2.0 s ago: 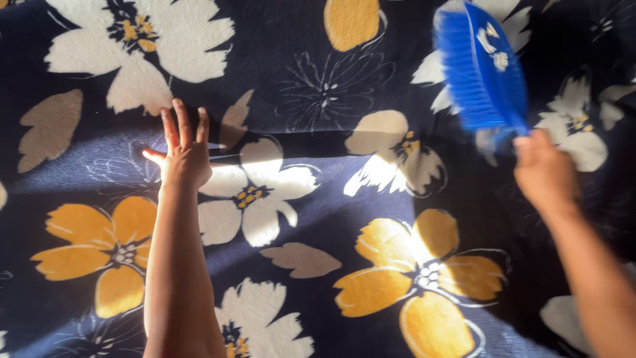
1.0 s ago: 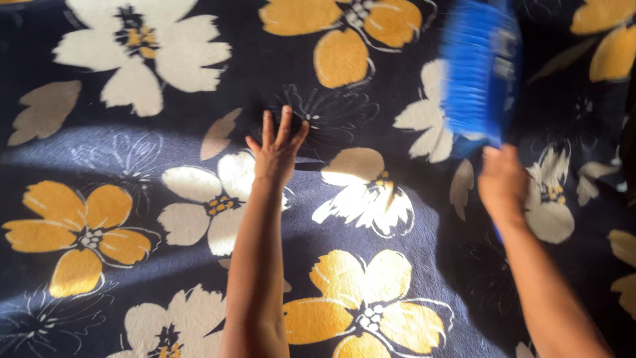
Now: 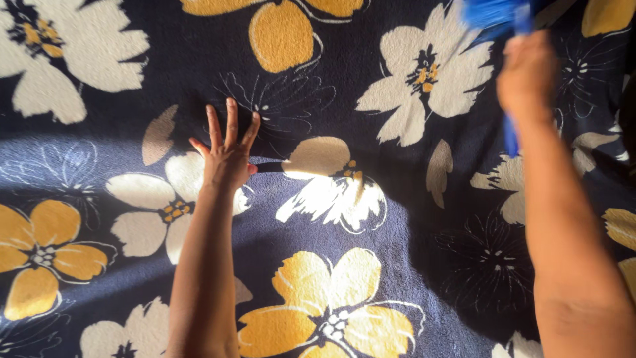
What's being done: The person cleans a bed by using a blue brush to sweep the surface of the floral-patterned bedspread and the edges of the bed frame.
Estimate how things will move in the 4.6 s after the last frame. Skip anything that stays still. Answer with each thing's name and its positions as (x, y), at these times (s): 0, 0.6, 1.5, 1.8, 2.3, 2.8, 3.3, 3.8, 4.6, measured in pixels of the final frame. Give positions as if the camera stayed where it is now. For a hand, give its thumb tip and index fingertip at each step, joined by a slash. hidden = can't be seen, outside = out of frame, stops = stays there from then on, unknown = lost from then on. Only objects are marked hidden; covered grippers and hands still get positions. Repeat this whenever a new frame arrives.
blue hand brush: (509, 18) (525, 97) (242, 33) (261, 11) outside outside outside outside outside
left hand: (254, 170)/(261, 116) (277, 198)/(272, 157) unknown
right hand: (525, 45)/(525, 52) (549, 154)/(539, 164) (255, 67)/(254, 67) (284, 87)/(286, 94) outside outside outside outside outside

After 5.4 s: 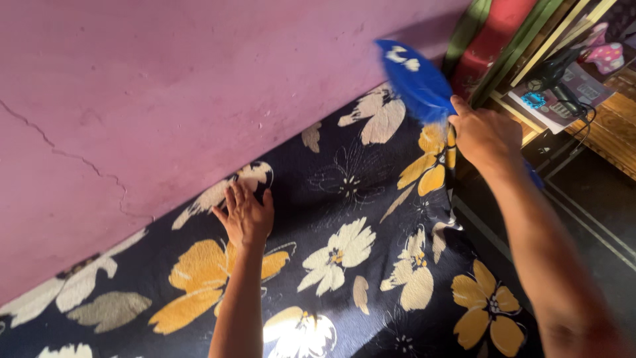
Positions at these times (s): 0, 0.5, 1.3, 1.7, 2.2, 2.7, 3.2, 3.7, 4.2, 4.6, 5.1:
blue hand brush: (427, 89) (338, 129) (492, 97) (495, 115) (477, 148) (491, 161) (463, 195) (352, 187) (231, 246) (299, 166) (296, 163)
left hand: (266, 190)/(238, 181) (312, 177)/(284, 167) (310, 178)/(284, 167) (310, 177)/(284, 166) (309, 176)/(283, 166) (309, 177)/(285, 166) (310, 176)/(284, 165) (264, 220)/(248, 202) (139, 279)/(114, 271) (136, 282)/(112, 274) (134, 285)/(113, 276)
right hand: (452, 119)/(453, 102) (384, 120)/(369, 112) (522, 115)/(531, 119) (519, 142)/(526, 146) (484, 176)/(491, 182) (490, 195)/(490, 203) (448, 229)/(452, 230) (387, 242)/(389, 237) (308, 274)/(300, 247) (336, 217)/(337, 190) (335, 167)/(317, 153)

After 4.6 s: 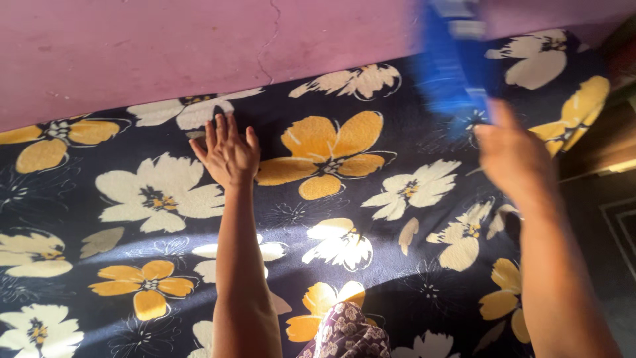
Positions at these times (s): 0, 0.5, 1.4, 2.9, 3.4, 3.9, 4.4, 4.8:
blue hand brush: (460, 70) (437, 74) (460, 122) (292, 101) (277, 121) (159, 198) (295, 174) (76, 216)
left hand: (248, 129)/(228, 114) (246, 131)/(228, 117) (249, 130)/(228, 115) (152, 204)/(108, 161) (155, 200)/(111, 159) (154, 200)/(111, 159) (114, 211)/(82, 164) (34, 227)/outside
right hand: (475, 135)/(484, 110) (482, 90)/(466, 71) (532, 174)/(533, 145) (318, 124)/(313, 102) (316, 154)/(311, 127) (223, 261)/(210, 230) (286, 246)/(308, 217) (116, 282)/(113, 250)

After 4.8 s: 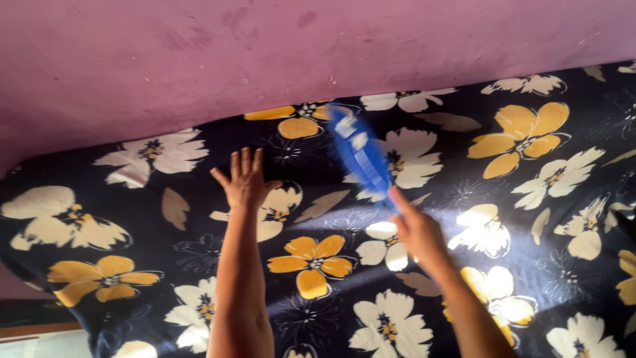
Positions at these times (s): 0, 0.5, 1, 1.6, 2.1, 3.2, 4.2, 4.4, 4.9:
blue hand brush: (366, 162) (291, 156) (430, 131) (298, 117) (332, 113) (359, 163) (244, 151) (74, 182) (395, 118)
left hand: (281, 186)/(256, 148) (243, 196)/(211, 160) (243, 196)/(211, 161) (240, 198)/(206, 162) (238, 197)/(203, 162) (183, 208)/(161, 171) (147, 218)/(119, 179) (147, 219)/(118, 180) unknown
right hand: (397, 215)/(400, 187) (302, 199)/(305, 175) (414, 169)/(423, 144) (350, 125)/(325, 114) (394, 126)/(380, 108) (368, 216)/(376, 196) (247, 168)/(265, 181) (126, 197)/(130, 182) (392, 125)/(401, 111)

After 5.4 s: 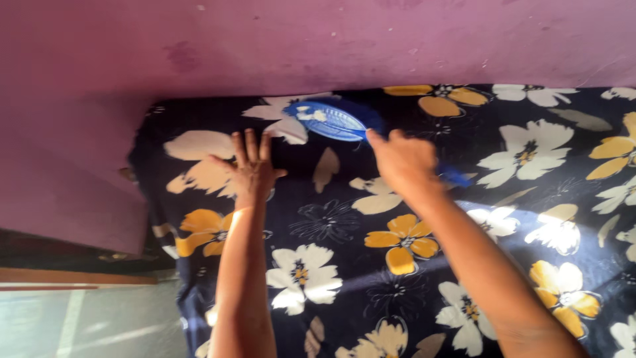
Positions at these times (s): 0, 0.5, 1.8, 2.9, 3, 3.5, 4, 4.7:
blue hand brush: (343, 122) (348, 142) (115, 136) (136, 259) (131, 232) (226, 233) (227, 210) (211, 190)
left hand: (284, 175)/(266, 133) (210, 179)/(183, 142) (193, 194)/(139, 170) (111, 257)/(113, 255) (98, 261)/(100, 259) (118, 194)/(118, 185) (112, 149)/(139, 153) (15, 159)/(51, 144)
right hand: (391, 149)/(389, 133) (357, 182)/(363, 186) (162, 142)/(161, 131) (189, 278)/(172, 259) (198, 275)/(179, 253) (267, 286)/(263, 272) (229, 270)/(236, 265) (217, 254)/(228, 240)

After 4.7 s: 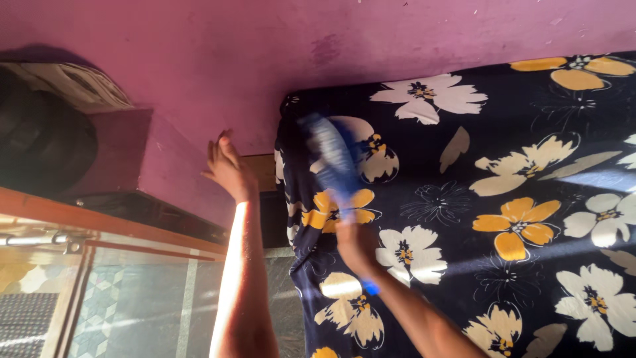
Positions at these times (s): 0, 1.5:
blue hand brush: (337, 169) (323, 138)
left hand: (224, 140)/(232, 130) (290, 191)/(286, 171)
right hand: (346, 226)/(353, 215) (327, 175)/(331, 171)

